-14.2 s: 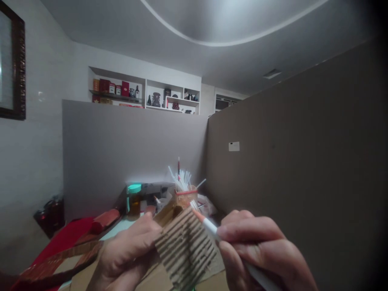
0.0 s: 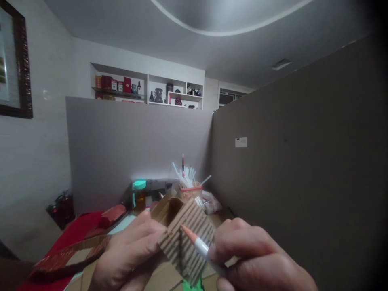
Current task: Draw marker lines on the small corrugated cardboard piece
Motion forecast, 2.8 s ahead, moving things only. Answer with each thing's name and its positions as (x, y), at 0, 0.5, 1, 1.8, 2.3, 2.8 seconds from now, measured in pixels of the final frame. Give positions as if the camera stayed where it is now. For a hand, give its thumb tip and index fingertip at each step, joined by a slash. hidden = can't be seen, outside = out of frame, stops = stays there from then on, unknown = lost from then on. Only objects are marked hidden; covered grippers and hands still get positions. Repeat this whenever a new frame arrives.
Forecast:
small corrugated cardboard piece: (185, 238) (182, 237) (180, 227) (179, 224) (183, 226) (189, 227)
white marker with orange tip: hidden hidden (250, 237) (251, 248) (252, 270) (266, 266)
left hand: (171, 249)/(197, 235) (166, 242)/(177, 223) (166, 244)/(190, 238) (166, 243)/(193, 231) (164, 246)/(191, 233) (206, 251)/(207, 225)

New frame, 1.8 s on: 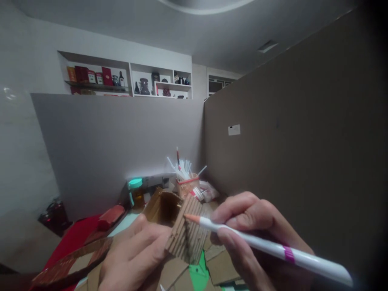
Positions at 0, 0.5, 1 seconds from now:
small corrugated cardboard piece: (181, 225) (185, 225) (192, 228)
white marker with orange tip: (259, 244) (262, 266) (275, 259)
left hand: (169, 245)/(197, 230) (167, 247)/(194, 232) (212, 251)/(210, 222)
right hand: (220, 226)/(233, 246) (219, 234)/(240, 270) (223, 229)/(244, 262)

